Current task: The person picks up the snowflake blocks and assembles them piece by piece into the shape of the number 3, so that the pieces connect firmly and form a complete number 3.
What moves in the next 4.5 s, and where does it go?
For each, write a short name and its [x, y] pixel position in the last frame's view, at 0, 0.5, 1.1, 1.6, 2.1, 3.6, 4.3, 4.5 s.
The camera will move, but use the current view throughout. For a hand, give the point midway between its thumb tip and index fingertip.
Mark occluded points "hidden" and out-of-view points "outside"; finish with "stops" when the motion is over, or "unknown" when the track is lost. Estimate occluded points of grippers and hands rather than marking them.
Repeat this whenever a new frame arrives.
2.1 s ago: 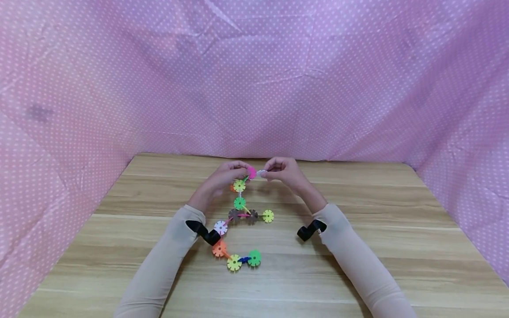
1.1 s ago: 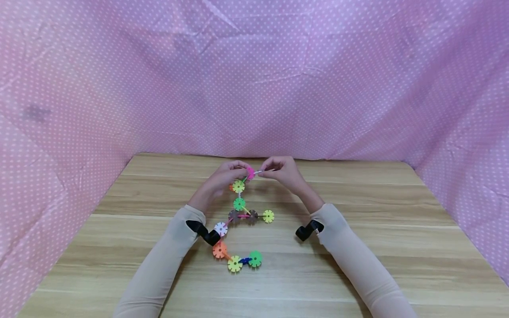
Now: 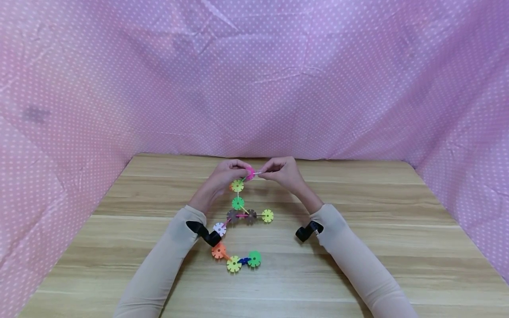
white snowflake block: [258, 173] [259, 172] [258, 172] [256, 172] [250, 174] [243, 171] [249, 174] [250, 174]
orange snowflake block: [231, 188] [231, 188] [231, 188] [231, 188] hidden [236, 190] [254, 195] [258, 195]
left hand: [248, 172] [248, 171] [249, 171] [248, 170] [241, 172] [233, 169] [239, 172] [241, 172]
right hand: [258, 174] [258, 173] [258, 173] [256, 173] [255, 177] [233, 191] [253, 196] [255, 196]

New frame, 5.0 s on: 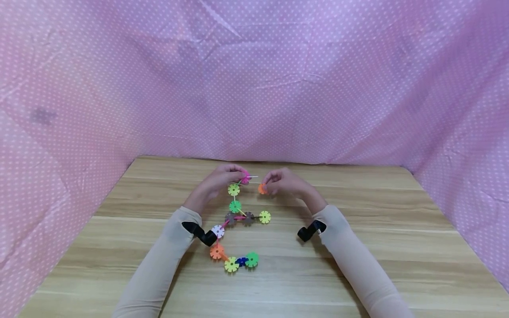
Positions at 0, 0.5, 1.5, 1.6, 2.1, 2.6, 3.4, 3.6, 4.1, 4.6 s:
orange snowflake block: [263, 189] [266, 178] stops
right hand: [263, 189] [265, 177] stops

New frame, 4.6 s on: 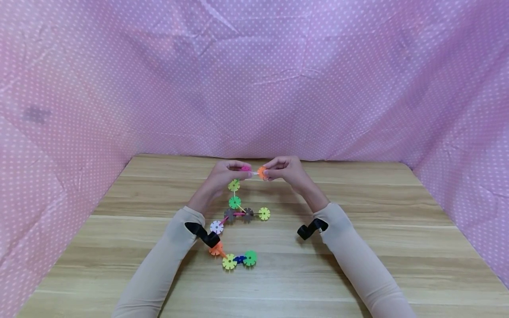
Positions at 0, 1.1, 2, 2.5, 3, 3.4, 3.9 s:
multicolored snowflake block assembly: [230, 214] [229, 214] [239, 209] [244, 206] [241, 199] [245, 197] [245, 199]
white snowflake block: [254, 173] [253, 172] [264, 169] [268, 165] [278, 172] [286, 187] [288, 199]
orange snowflake block: [262, 173] [260, 172] [273, 168] [276, 165] [286, 176] [292, 193] [292, 205]
left hand: [249, 171] [248, 171] [251, 180] [243, 197] [244, 189] [251, 188] [253, 191]
right hand: [263, 171] [261, 170] [272, 166] [276, 163] [286, 175] [292, 194] [293, 206]

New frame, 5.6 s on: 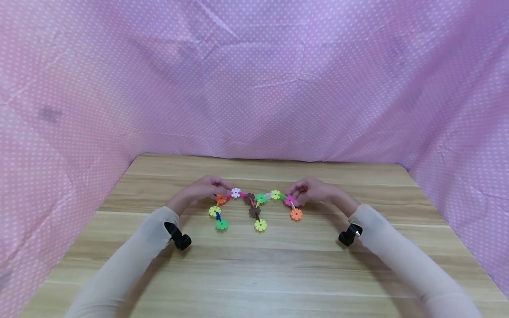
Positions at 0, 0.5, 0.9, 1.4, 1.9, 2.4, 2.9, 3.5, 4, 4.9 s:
multicolored snowflake block assembly: [251, 199] [259, 199] [257, 198] [257, 198] [259, 199] [269, 200] [273, 202] [273, 203] [275, 202] [279, 200]
white snowflake block: [293, 207] [298, 220] [297, 216] [297, 215] [298, 222] [297, 236] [290, 245] [289, 246] [282, 245] [272, 240]
orange snowflake block: [297, 214] [298, 229] [299, 224] [299, 224] [299, 232] [293, 244] [284, 252] [283, 254] [274, 251] [263, 244]
left hand: [228, 192] [239, 187] [229, 189] [216, 201] [221, 201] [233, 190] [239, 185] [231, 197] [238, 190] [246, 183]
right hand: [290, 201] [297, 216] [295, 206] [286, 198] [287, 205] [293, 216] [294, 226] [291, 226] [290, 228] [288, 229]

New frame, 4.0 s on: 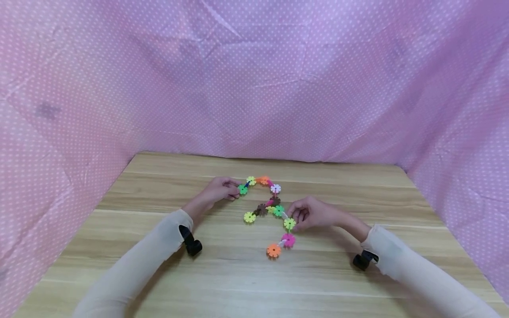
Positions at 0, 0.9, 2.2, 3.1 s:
white snowflake block: [282, 245] [271, 240] [264, 239] [264, 240]
orange snowflake block: [274, 251] [263, 244] [256, 241] [255, 242]
left hand: [237, 189] [246, 182] stops

